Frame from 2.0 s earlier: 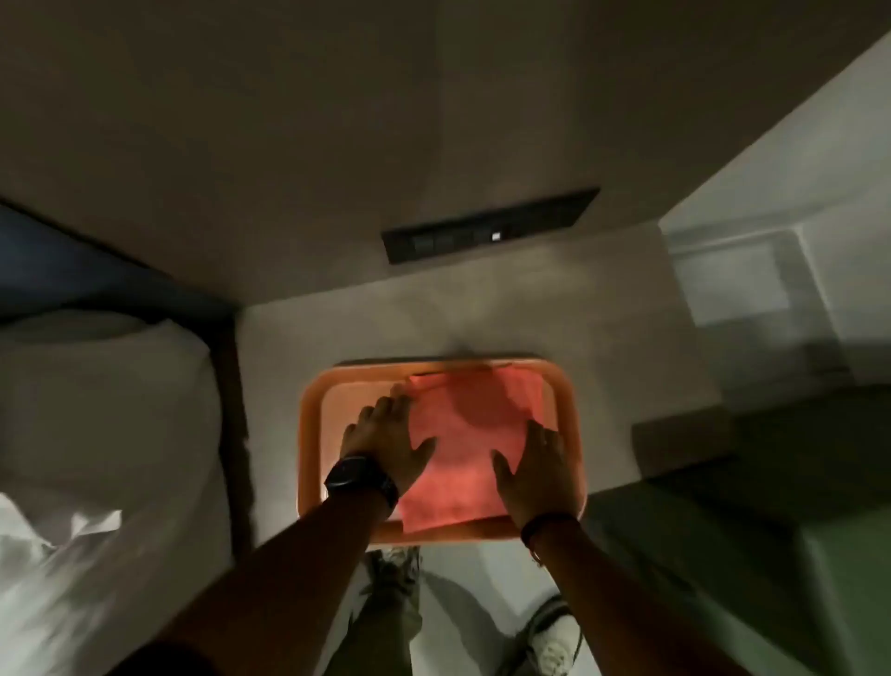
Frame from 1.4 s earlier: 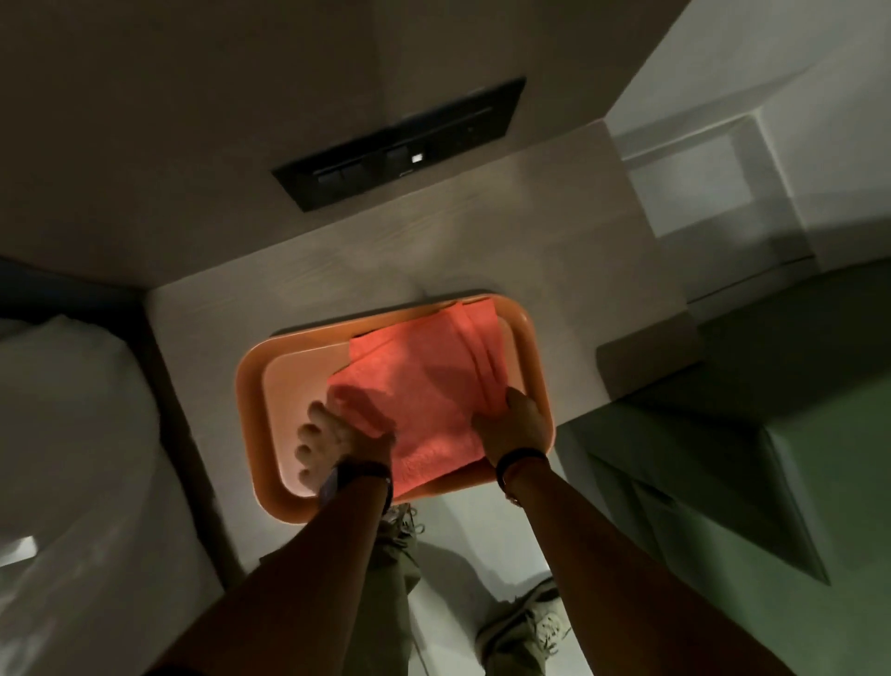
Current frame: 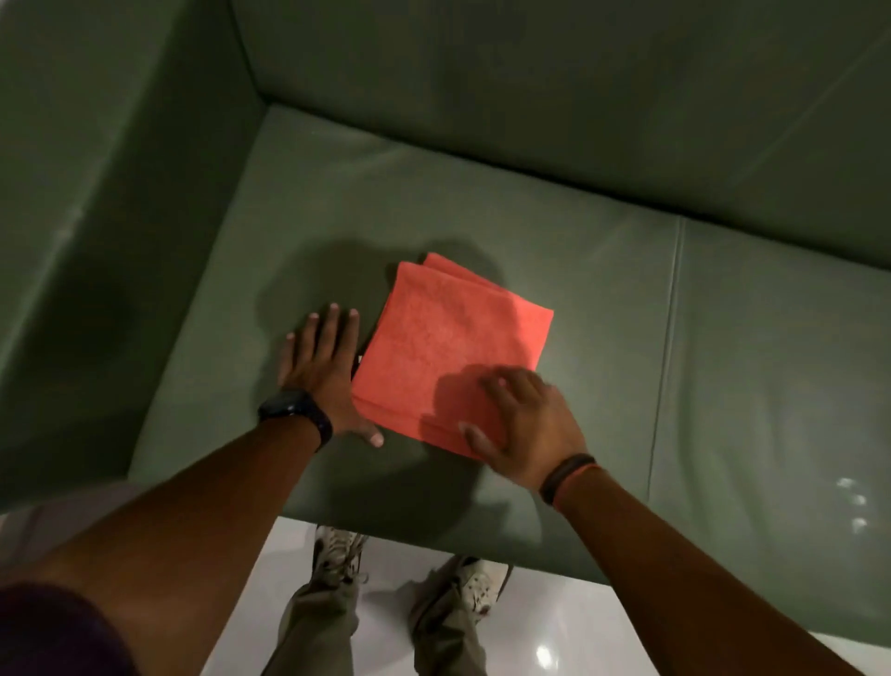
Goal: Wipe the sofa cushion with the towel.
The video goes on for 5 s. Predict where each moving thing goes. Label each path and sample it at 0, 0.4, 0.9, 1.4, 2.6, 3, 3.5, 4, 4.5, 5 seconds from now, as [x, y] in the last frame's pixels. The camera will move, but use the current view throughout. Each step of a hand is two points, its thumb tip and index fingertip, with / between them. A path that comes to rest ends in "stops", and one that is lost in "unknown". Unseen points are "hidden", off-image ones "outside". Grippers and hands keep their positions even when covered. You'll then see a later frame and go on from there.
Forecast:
coral-red folded towel: [451, 354] [450, 370] [552, 453] [578, 324] [533, 102] outside outside outside [641, 68] outside
left hand: [380, 447]/[349, 312] [387, 427]/[351, 310] [450, 428]/[417, 291] [450, 425]/[413, 297] [469, 57]/[449, 77] outside outside outside outside outside
right hand: [464, 427]/[483, 385] [402, 394]/[423, 335] [511, 474]/[536, 412] [528, 324]/[571, 282] [630, 17]/[618, 36] outside outside [468, 31]/outside [662, 61]/[694, 59] outside

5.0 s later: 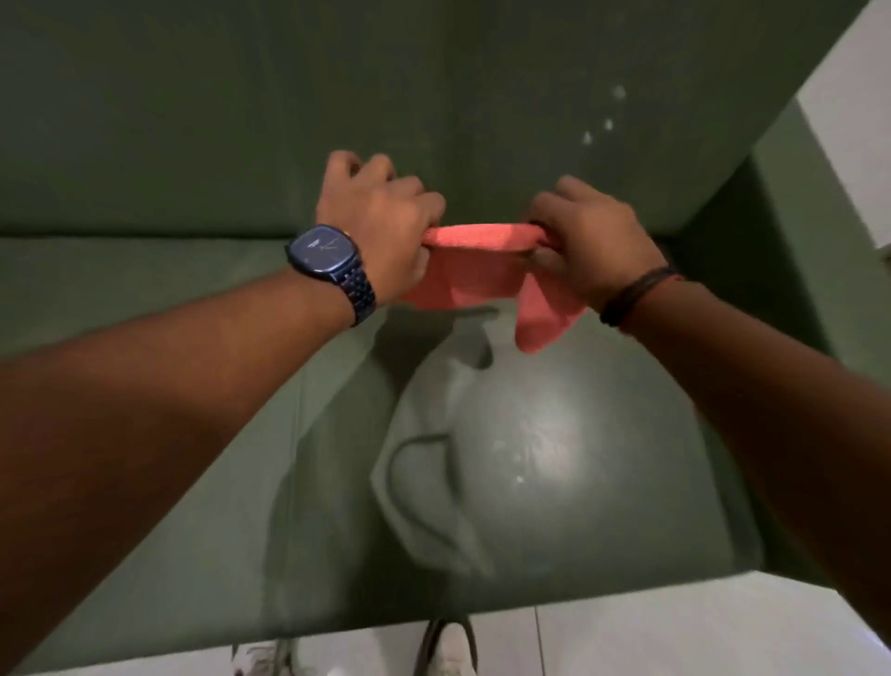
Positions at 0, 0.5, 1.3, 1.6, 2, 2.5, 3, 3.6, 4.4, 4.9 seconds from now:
coral-red folded towel: [490, 272] [520, 446] [510, 448] [486, 443] [482, 426] [659, 82] [599, 105] [578, 118] [522, 166] outside
left hand: [418, 235]/[420, 227] [448, 554]/[444, 433] [452, 543]/[408, 410] [455, 541]/[403, 412] [447, 499]/[443, 494] [584, 61]/[573, 59] [545, 91]/[501, 29] [531, 119]/[501, 45] [468, 112]/[483, 109] outside
right hand: [529, 251]/[531, 231] [512, 498]/[525, 461] [494, 477]/[503, 414] [449, 479]/[477, 410] [513, 496]/[507, 478] [725, 56]/[740, 20] [568, 77]/[643, 57] [563, 70]/[627, 89] [573, 125]/[569, 125] outside

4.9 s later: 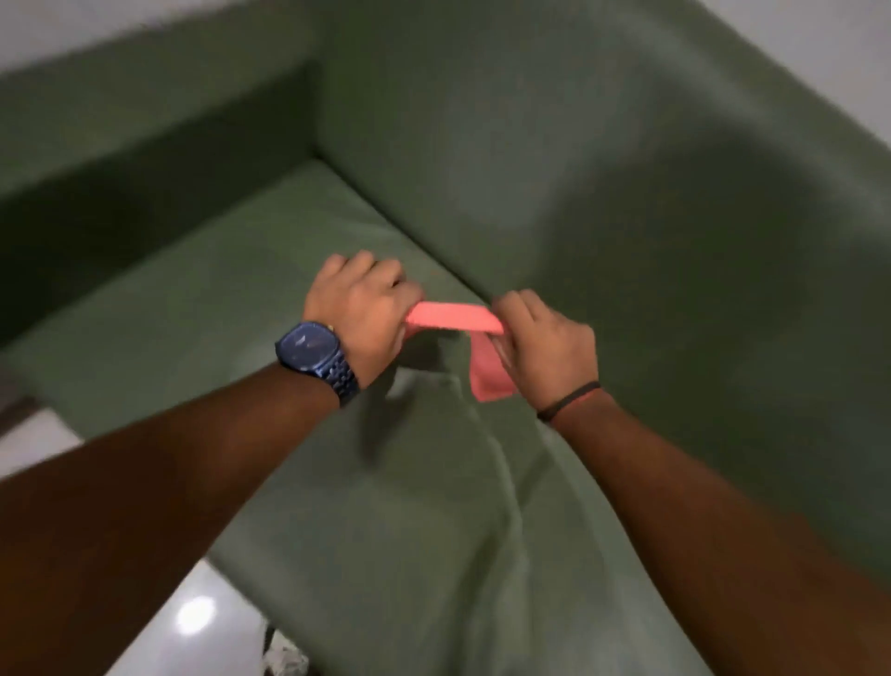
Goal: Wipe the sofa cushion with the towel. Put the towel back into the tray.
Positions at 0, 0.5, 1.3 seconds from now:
coral-red folded towel: [466, 337] outside outside
left hand: [407, 323]/[401, 307] outside outside
right hand: [490, 327]/[504, 322] outside outside

